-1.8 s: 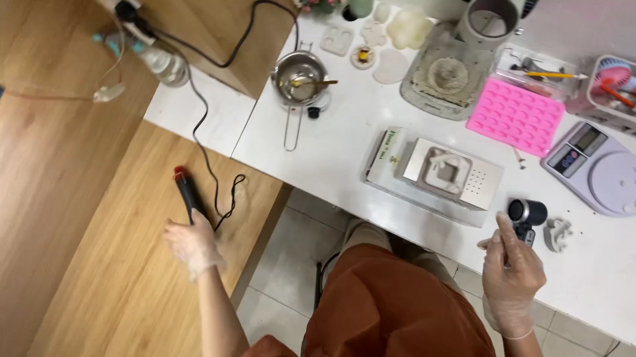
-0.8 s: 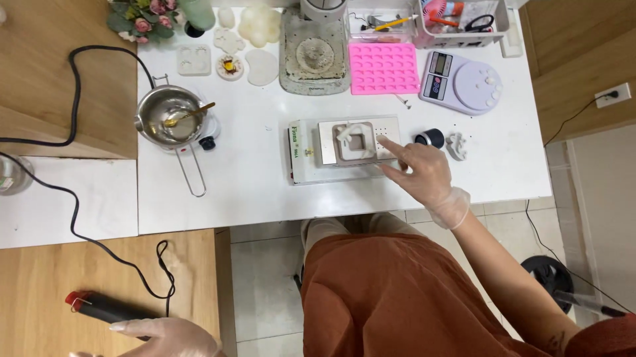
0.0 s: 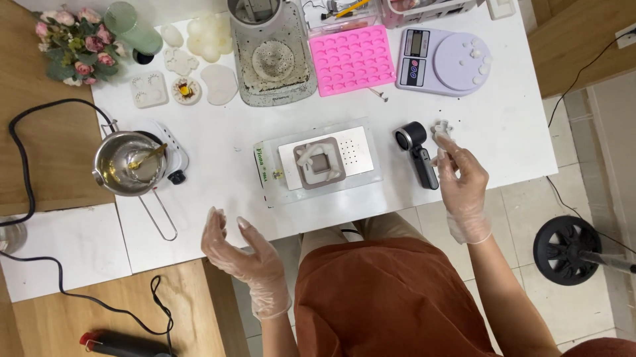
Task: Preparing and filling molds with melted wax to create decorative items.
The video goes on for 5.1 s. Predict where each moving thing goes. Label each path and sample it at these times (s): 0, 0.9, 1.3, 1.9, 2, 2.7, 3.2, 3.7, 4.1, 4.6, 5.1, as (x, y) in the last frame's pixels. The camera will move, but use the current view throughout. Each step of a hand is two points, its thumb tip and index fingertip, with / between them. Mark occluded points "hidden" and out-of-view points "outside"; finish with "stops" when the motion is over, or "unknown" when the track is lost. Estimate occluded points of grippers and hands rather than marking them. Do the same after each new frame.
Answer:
small white wax piece: (484, 69) (484, 69) (484, 69) (484, 69) (484, 69) (484, 69) (480, 83) (483, 83) (489, 95) (335, 183) (292, 198)
left hand: (239, 219)/(218, 213) (498, 257)/(486, 208) (499, 251)/(460, 182) (420, 237)/(392, 197) (399, 263)/(379, 232) (353, 262)/(335, 241) (361, 252)/(341, 234) (356, 250)/(337, 236) (341, 252)/(326, 238) (305, 229)/(297, 212) (298, 217)/(297, 207)
right hand: (440, 153)/(440, 134) (475, 165)/(476, 150) (485, 155)/(484, 139) (493, 144)/(494, 133) (495, 125)/(497, 117) (465, 82)/(477, 86) (476, 84)/(483, 87) (482, 85)/(490, 87) (491, 95)/(497, 97) (359, 167)/(357, 161) (319, 182)/(322, 178)

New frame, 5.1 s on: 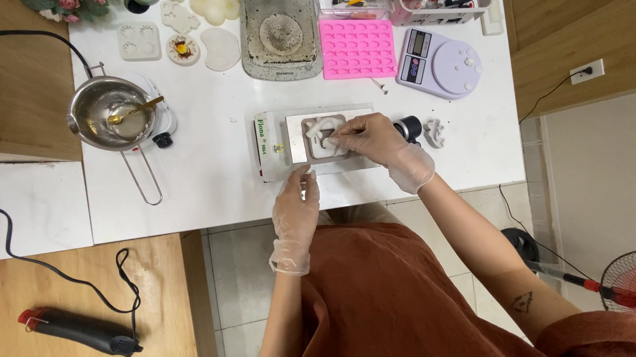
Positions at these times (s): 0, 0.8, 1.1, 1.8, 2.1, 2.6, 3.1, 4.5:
small white wax piece: (330, 143) (304, 147) (323, 126) (390, 125) (399, 126) (410, 129) (413, 131) (496, 133)
left hand: (312, 176)/(307, 168) (312, 172)/(309, 168) (318, 168)/(315, 170) (318, 151)/(325, 161) (322, 145)/(327, 162) (324, 144)/(326, 160) (316, 143)/(327, 161) (311, 153)/(317, 169)
right hand: (334, 143)/(335, 140) (330, 146)/(330, 140) (349, 134)/(351, 127) (383, 142)/(383, 139) (382, 145)/(382, 142) (384, 147)/(385, 146) (385, 149)/(386, 148) (422, 153)/(418, 154)

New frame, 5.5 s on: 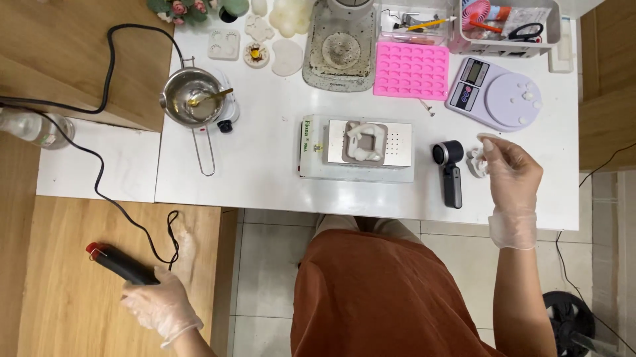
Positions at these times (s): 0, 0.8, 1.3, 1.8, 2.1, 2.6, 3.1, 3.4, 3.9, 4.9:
black heat gun with red nozzle: (124, 265) (129, 273) (129, 261) (129, 253) (136, 274) stops
steel melting pot with wire handle: (193, 97) (193, 97) (193, 97) (193, 97) (193, 97) (185, 106) (204, 113) (247, 109) (358, 130) (328, 148)
gold spoon: (211, 96) (211, 96) (211, 96) (211, 96) (211, 96) (211, 96) (211, 96) (211, 96) (378, 125) (363, 150)
small white wax piece: (484, 140) (365, 156) (429, 128) (504, 106) (497, 105) (496, 102) (502, 111) (503, 110) stops
left hand: (160, 268)/(134, 284) (242, 209)/(223, 203) (216, 235)/(197, 231) (163, 259)/(134, 275) (181, 195)/(163, 197) (205, 147)/(223, 149) (221, 148)/(231, 162) (272, 169)/(285, 184) (365, 201)/(368, 224) (342, 213)/(348, 235)
right hand: (480, 147)/(477, 140) (358, 162)/(377, 150) (426, 138)/(437, 125) (502, 108)/(516, 111) (487, 109)/(503, 107) (491, 109)/(507, 101) (493, 117)/(507, 110) (452, 113)/(465, 84) (424, 135)/(415, 127) (402, 134)/(388, 142)

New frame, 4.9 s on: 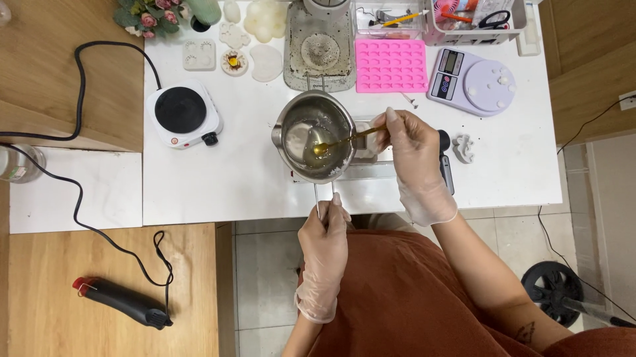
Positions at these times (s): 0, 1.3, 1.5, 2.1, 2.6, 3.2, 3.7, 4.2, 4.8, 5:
steel melting pot with wire handle: (317, 136) (273, 141) (233, 130) (186, 124) (224, 122) (187, 113) (167, 120) (165, 117) (162, 108) (162, 108)
gold spoon: (350, 138) (385, 139) (382, 139) (382, 135) (266, 109) (184, 115) stops
small white wax piece: (472, 92) (472, 92) (472, 92) (472, 92) (472, 92) (472, 92) (479, 96) (480, 96) (493, 84) (457, 101)
left hand: (337, 200)/(345, 222) (298, 189)/(308, 208) (264, 176)/(277, 192) (216, 159)/(228, 174) (251, 162)/(263, 177) (215, 153)/(224, 164) (186, 153)/(201, 166) (176, 155)/(193, 160) (115, 195)/(129, 199) (148, 201)/(148, 202)
right hand: (388, 115)/(375, 125) (423, 119)/(410, 131) (420, 119)/(406, 131) (417, 114)/(405, 126) (295, 94)/(282, 101) (412, 121)/(398, 104) (470, 104)/(487, 91) (473, 101)/(485, 94) (493, 84)/(505, 79) (450, 112)/(458, 94)

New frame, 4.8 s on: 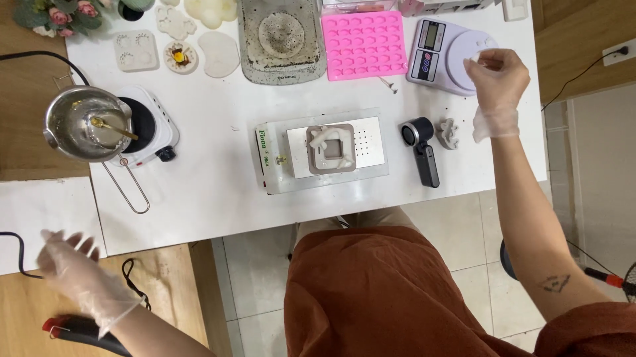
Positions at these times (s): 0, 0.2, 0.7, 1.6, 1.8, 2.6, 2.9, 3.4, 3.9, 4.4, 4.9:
small white wax piece: (468, 62) (432, 94) (320, 161) (318, 157) (318, 157) (317, 157) (317, 157) (317, 157) (317, 157) (317, 157) hidden
left hand: (45, 236)/(66, 234) (83, 247)/(85, 245) (299, 187)/(295, 176) (293, 178)/(291, 167) (293, 178)/(291, 167) (293, 176)/(292, 165) (295, 178)/(294, 160) (298, 178)/(296, 157) (299, 179)/(297, 158) (309, 168)/(289, 148) (320, 160)/(283, 144)
right hand: (468, 63)/(481, 57) (424, 108)/(432, 87) (314, 172)/(318, 162) (313, 167)/(313, 150) (315, 169)/(315, 150) (318, 187)/(331, 187) (317, 209)/(330, 207) (318, 209)/(331, 203) (320, 209)/(331, 203) (331, 199)/(349, 198) (390, 207)/(403, 210)

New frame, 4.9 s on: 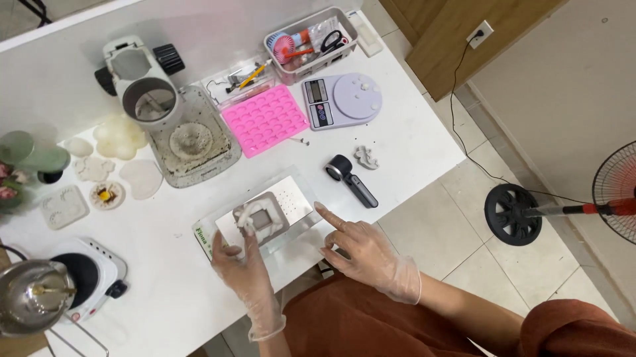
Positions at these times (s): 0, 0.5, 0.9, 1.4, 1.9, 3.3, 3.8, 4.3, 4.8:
small white wax piece: (376, 89) (376, 89) (355, 72) (354, 72) (360, 55) (245, 243) (242, 246) stops
left hand: (253, 234)/(216, 233) (252, 240)/(217, 238) (190, 288)/(183, 290) (196, 286)/(185, 288) (205, 277)/(186, 275) (249, 271)/(229, 256) (244, 271)/(225, 257) stops
right hand: (325, 252)/(337, 249) (387, 94)/(389, 88) (356, 73)/(358, 67) (352, 74)/(356, 70) (358, 57)/(363, 53) (248, 252)/(249, 239) (249, 257)/(242, 239) (242, 259)/(240, 243) (240, 259)/(236, 244)

